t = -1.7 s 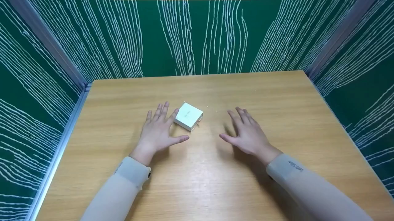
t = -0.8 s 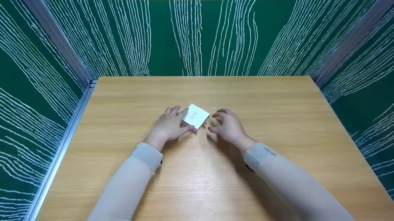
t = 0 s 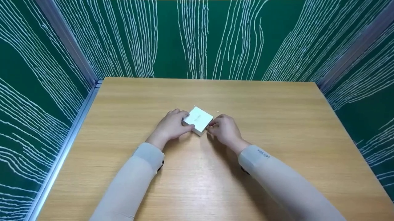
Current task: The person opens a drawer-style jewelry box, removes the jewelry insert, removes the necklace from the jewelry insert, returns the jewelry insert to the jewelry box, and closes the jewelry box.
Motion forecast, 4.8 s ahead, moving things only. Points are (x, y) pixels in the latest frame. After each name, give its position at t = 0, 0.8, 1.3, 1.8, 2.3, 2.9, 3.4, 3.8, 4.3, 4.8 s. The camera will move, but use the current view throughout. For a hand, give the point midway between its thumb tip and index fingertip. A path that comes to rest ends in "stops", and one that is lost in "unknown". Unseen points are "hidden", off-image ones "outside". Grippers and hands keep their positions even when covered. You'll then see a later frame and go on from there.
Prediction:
right hand: (216, 127) (219, 129) (221, 129) (223, 129) (224, 130) (225, 132) (226, 132) (228, 132) stops

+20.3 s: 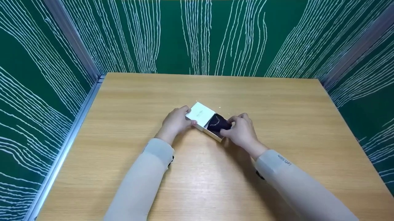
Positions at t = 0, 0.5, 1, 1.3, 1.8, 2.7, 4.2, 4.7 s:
black square jewelry insert: (219, 124) (221, 125) (221, 125) (221, 125) (223, 125) (226, 119) (230, 113) (225, 115)
thin silver necklace: (215, 122) (217, 123) (217, 123) (218, 123) (218, 123) (222, 117) (225, 111) (220, 112)
left hand: (201, 115) (201, 115) (201, 115) (201, 115) (201, 115) (201, 115) (204, 111) (216, 111)
right hand: (232, 127) (234, 128) (234, 126) (234, 128) (235, 127) (239, 121) (243, 116) (238, 117)

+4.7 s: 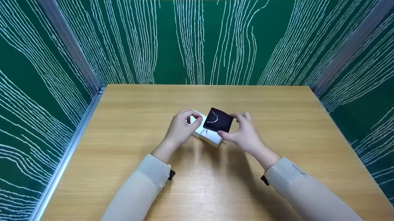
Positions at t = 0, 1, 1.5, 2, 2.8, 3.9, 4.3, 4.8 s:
thin silver necklace: (214, 118) (211, 120) (209, 120) (208, 119) (205, 118) (198, 119) (196, 118) (193, 117)
left hand: (210, 117) (214, 121) (212, 122) (208, 120) (207, 119) (199, 118) (197, 117) (194, 116)

